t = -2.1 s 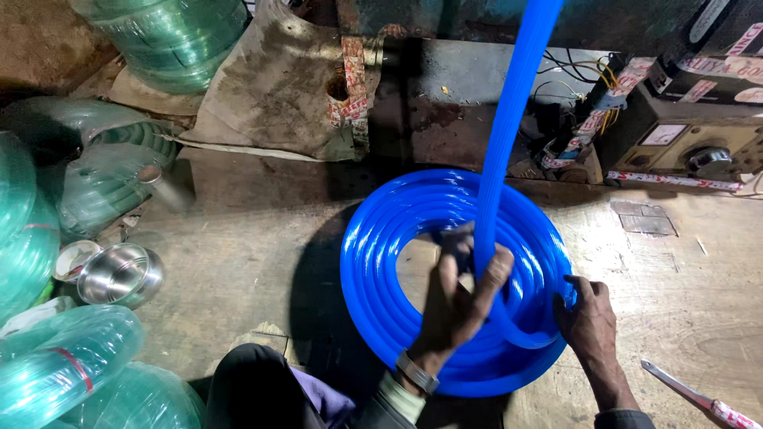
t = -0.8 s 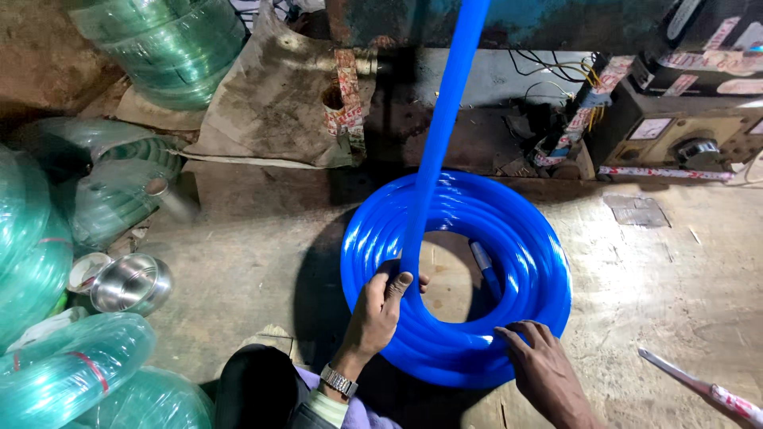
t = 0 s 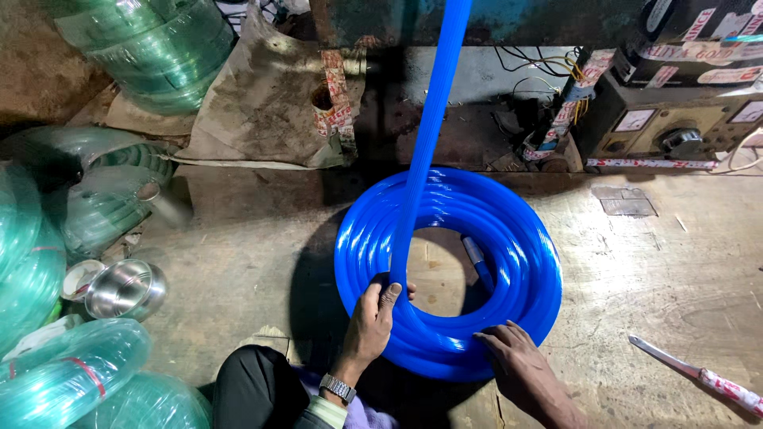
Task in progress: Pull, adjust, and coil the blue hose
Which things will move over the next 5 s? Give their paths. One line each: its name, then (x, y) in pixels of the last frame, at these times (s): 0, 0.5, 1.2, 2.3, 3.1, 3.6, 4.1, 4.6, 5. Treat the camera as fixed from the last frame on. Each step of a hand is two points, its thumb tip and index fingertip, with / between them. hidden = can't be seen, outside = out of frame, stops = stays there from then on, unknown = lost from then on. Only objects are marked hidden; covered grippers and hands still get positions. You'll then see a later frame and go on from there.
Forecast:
blue hose: (441, 203) (441, 202) (440, 202) (432, 201) (427, 198) stops
left hand: (397, 284)/(411, 286) (394, 293)/(405, 298) (387, 300)/(384, 313) (376, 309)/(361, 303) (361, 229)/(344, 249) (353, 234)/(351, 253) (354, 234)/(353, 248) (359, 230)/(354, 219) (357, 230)/(354, 221)
right hand: (491, 350)/(474, 335) (493, 355)/(478, 343) (462, 365)/(450, 349) (408, 352)/(404, 329) (404, 347)/(401, 327) (399, 342)/(396, 329) (367, 324)/(372, 300) stops

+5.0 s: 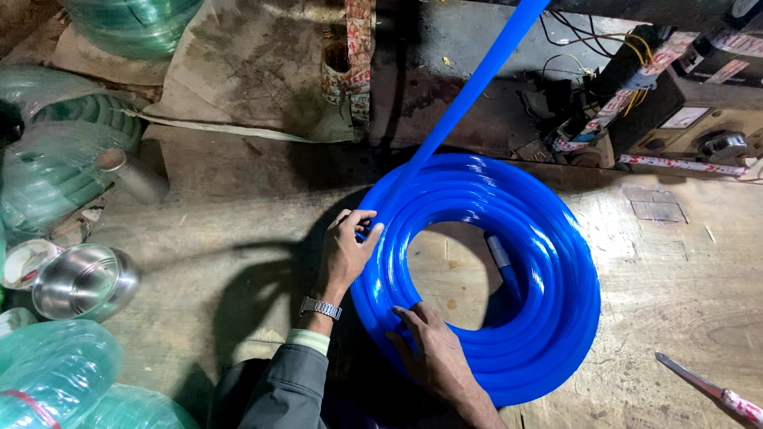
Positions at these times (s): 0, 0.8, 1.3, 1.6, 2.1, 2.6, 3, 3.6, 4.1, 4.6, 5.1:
left hand: (381, 226)/(376, 215) (372, 229)/(367, 220) (374, 230)/(384, 212) (382, 231)/(383, 210) (376, 232)/(382, 213) (378, 236)/(381, 214) (374, 229)/(380, 213) (376, 234)/(381, 214) (353, 226)/(365, 210) (378, 275)/(379, 252) (372, 275)/(374, 243)
right hand: (390, 335)/(394, 308) (386, 332)/(386, 306) (460, 236)/(464, 223) (536, 71)/(572, 18) (567, 27)/(579, 15) (585, 73)/(607, 71) (569, 107)/(594, 99) (559, 125)/(585, 123) (557, 146)/(578, 138) (564, 151)/(592, 148) (556, 172)/(583, 166)

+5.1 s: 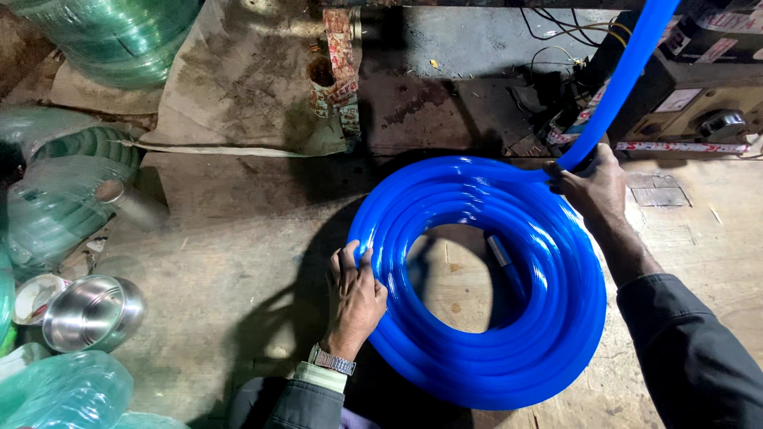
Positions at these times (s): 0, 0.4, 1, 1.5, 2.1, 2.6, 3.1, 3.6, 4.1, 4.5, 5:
blue hose: (461, 193) (464, 194) (470, 196) (479, 198) (479, 201) (469, 196) (444, 216) (435, 217) (460, 198) (454, 194) (452, 193)
left hand: (370, 282)/(369, 250) (372, 281)/(370, 253) (384, 314)/(372, 277) (391, 318)/(383, 293) (424, 372)/(440, 369) (495, 304)/(485, 288) outside/(672, 6) (709, 140)/(659, 115) (678, 248)/(735, 240) (667, 269)/(644, 281) (661, 289)/(635, 306)
right hand: (546, 164)/(572, 156) (547, 176)/(575, 171) (592, 163)/(608, 158) (596, 186)/(612, 185) (600, 203)/(610, 200) (588, 227)/(598, 222) (559, 258)/(576, 245) (555, 248)/(571, 234) (598, 249)/(595, 257) (580, 247)/(577, 254) (574, 247)/(574, 253)

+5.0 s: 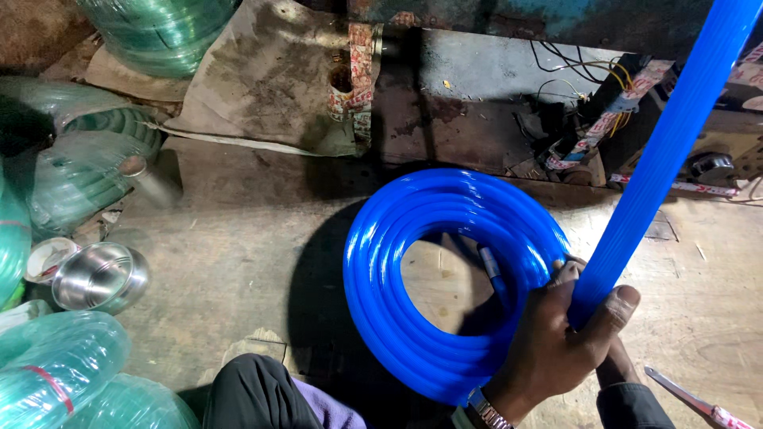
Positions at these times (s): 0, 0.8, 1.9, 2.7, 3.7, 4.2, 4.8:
blue hose: (453, 203) (454, 204) (460, 205) (462, 207) stops
left hand: (627, 294)/(604, 309) (553, 298)/(556, 297) (502, 310)/(495, 310) (483, 310)/(488, 309) (462, 295)/(460, 296) (442, 294)/(439, 292) (425, 293)/(423, 297)
right hand: (565, 269)/(564, 275) (557, 266)/(572, 254) (548, 274)/(567, 264) (554, 270)/(563, 253) (516, 360)/(502, 341) (537, 376)/(507, 348) (532, 373)/(512, 353)

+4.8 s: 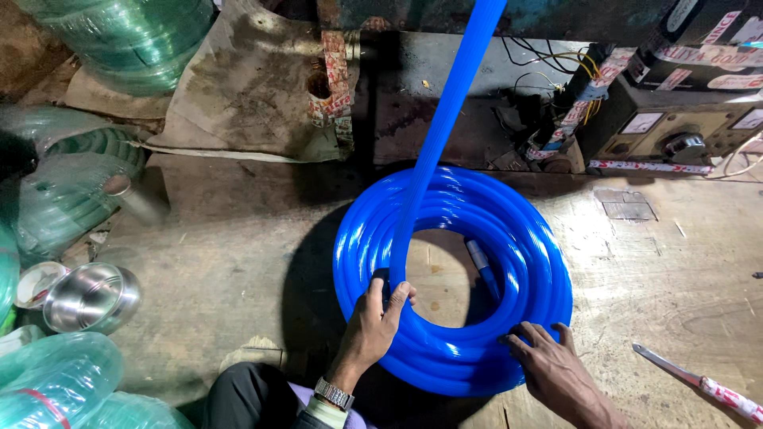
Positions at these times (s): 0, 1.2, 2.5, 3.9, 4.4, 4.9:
left hand: (407, 286)/(407, 290) (390, 286)/(392, 300) (367, 221)/(360, 219) (374, 238)/(365, 226) stops
right hand: (520, 357)/(500, 339) (489, 363)/(474, 351) (463, 367)/(450, 350) (389, 333)/(389, 314) (391, 335)/(386, 311) (440, 248)/(441, 236)

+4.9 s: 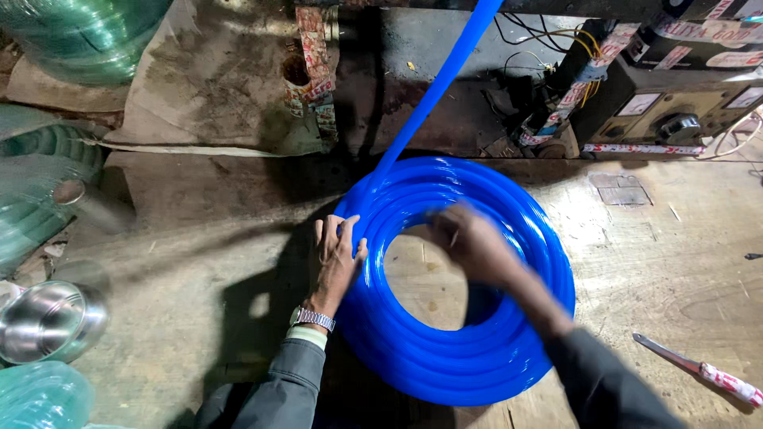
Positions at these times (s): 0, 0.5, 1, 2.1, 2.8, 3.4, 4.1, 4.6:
blue hose: (438, 188) (434, 190) (437, 192) (441, 193) (440, 194) (442, 195) (445, 196) (451, 198)
left hand: (363, 241)/(356, 220) (364, 246)/(367, 226) (356, 246)/(363, 221) (356, 246)/(365, 227) (357, 248)/(367, 231) (360, 252)/(365, 228) (377, 296)/(364, 260) (373, 299)/(367, 259)
right hand: (440, 248)/(440, 236) (475, 14)/outside (528, 81)/(541, 63) (534, 145)/(560, 135) (522, 159)/(549, 158) (517, 185)/(547, 182) (540, 183)/(559, 170) (561, 199)/(577, 193)

